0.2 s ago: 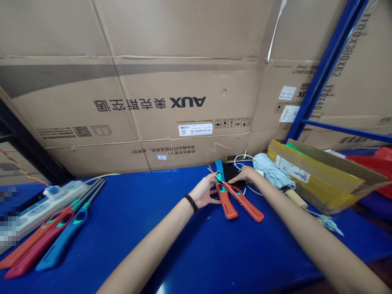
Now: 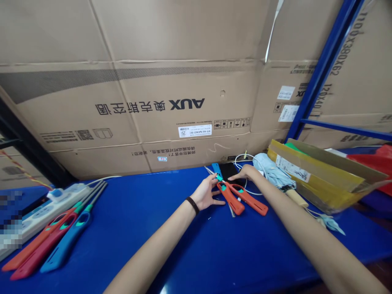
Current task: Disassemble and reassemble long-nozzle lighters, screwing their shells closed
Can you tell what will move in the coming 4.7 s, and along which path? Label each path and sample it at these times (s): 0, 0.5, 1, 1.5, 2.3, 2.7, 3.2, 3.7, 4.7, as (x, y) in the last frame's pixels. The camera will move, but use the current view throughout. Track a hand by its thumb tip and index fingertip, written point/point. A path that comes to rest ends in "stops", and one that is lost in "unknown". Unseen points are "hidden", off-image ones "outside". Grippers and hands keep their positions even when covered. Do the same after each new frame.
pair of orange long-nozzle lighters: (238, 198) (245, 198) (252, 204) stops
black smartphone: (232, 173) (254, 165) (244, 176) (207, 176) stops
black and yellow screwdriver: hidden (271, 159) (263, 167) (232, 185) (231, 187) (230, 187) (224, 192) (232, 188) (233, 186)
left hand: (217, 173)/(225, 179) (226, 173)/(232, 177) (225, 169)/(231, 174) (192, 176)/(197, 179) (210, 222)/(206, 209) (211, 220)/(208, 220) (213, 206)/(211, 209) (228, 192)/(227, 194) (217, 195)/(213, 178)
right hand: (234, 175)/(237, 174) (254, 161)/(266, 167) (244, 168)/(258, 177) (211, 177)/(215, 181) unknown

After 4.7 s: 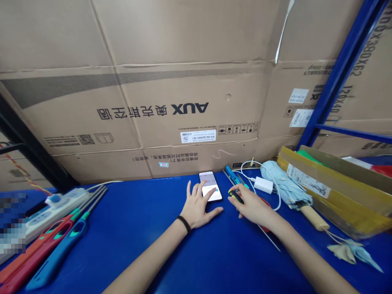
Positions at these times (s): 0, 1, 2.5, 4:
black and yellow screwdriver: (239, 198) (233, 210) (235, 207) (236, 207)
left hand: (221, 209)/(217, 188) (214, 200)/(201, 181) (210, 185)/(204, 174) (199, 176)/(200, 171)
right hand: (230, 197)/(229, 193) (227, 210)/(224, 203) (228, 206)/(228, 201) (229, 205)/(228, 201)

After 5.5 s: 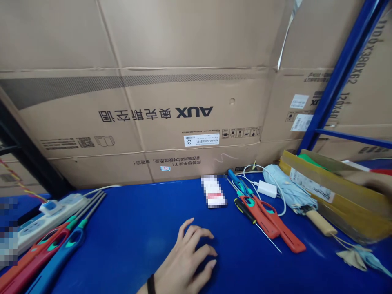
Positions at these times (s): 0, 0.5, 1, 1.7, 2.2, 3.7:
black and yellow screwdriver: (248, 214) (248, 214) (248, 214) (248, 214) (248, 214) (186, 208)
green long-nozzle lighter: (308, 159) (317, 152) (325, 146) (183, 250) (151, 210) (155, 240)
green long-nozzle lighter: hidden hidden (319, 139) (181, 237) (115, 219) (134, 199)
left hand: (213, 259)/(218, 257) (212, 260)/(217, 257) (206, 256)/(216, 256) (187, 265)/(186, 219) (140, 214)/(157, 202) (145, 273)/(158, 232)

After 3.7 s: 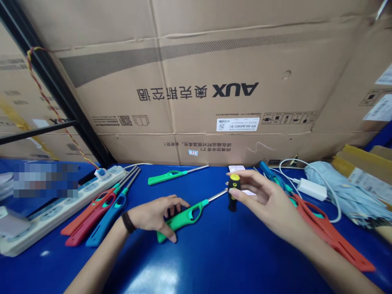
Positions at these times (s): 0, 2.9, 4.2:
black and yellow screwdriver: (233, 193) (133, 222) hidden
green long-nozzle lighter: (187, 217) (197, 215) (203, 212)
left hand: (180, 244)/(188, 210) (168, 238)/(173, 213) (167, 230)/(175, 205)
right hand: (231, 191)/(231, 179) (113, 205)/(131, 215) (120, 206)/(128, 197)

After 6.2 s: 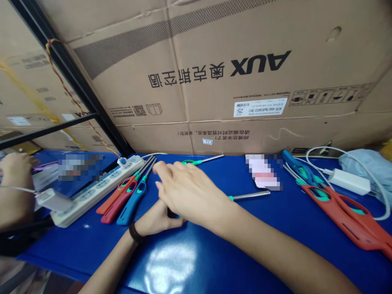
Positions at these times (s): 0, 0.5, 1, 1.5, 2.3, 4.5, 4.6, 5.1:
black and yellow screwdriver: hidden (174, 211) hidden hidden hidden (172, 181) (168, 176) (175, 180)
green long-nozzle lighter: (230, 198) (243, 196) (188, 212) (187, 213) (186, 214) (183, 217) (189, 213) (189, 216)
left hand: (189, 218)/(194, 201) (186, 219)/(191, 210) (188, 220)/(195, 208) unknown
right hand: (164, 182)/(158, 176) (170, 188)/(159, 176) (186, 187)/(175, 172) (157, 187)/(160, 174) (156, 183)/(155, 168) (163, 188)/(163, 169) (163, 179)/(165, 167) (171, 190)/(170, 166)

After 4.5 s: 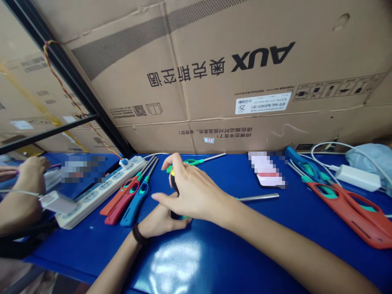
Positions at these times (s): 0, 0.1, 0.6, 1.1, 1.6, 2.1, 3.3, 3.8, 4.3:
green long-nozzle lighter: (186, 217) (192, 213) (193, 216) (190, 219) (189, 215) (189, 216) (187, 218) (188, 218) (197, 204)
left hand: (189, 219)/(195, 209) (190, 220)/(197, 211) (191, 212)/(192, 217) (191, 210)/(188, 213) (188, 210)/(189, 211) (190, 209)/(185, 218) (187, 209)/(188, 208) (183, 207)/(183, 211) unknown
right hand: (165, 189)/(165, 169) (165, 180)/(167, 167) (173, 191)/(172, 166) (162, 197)/(163, 169) (175, 182)/(157, 168) (153, 194)/(156, 161) (164, 191)/(151, 170) (161, 187)/(150, 164) (166, 192)/(150, 169)

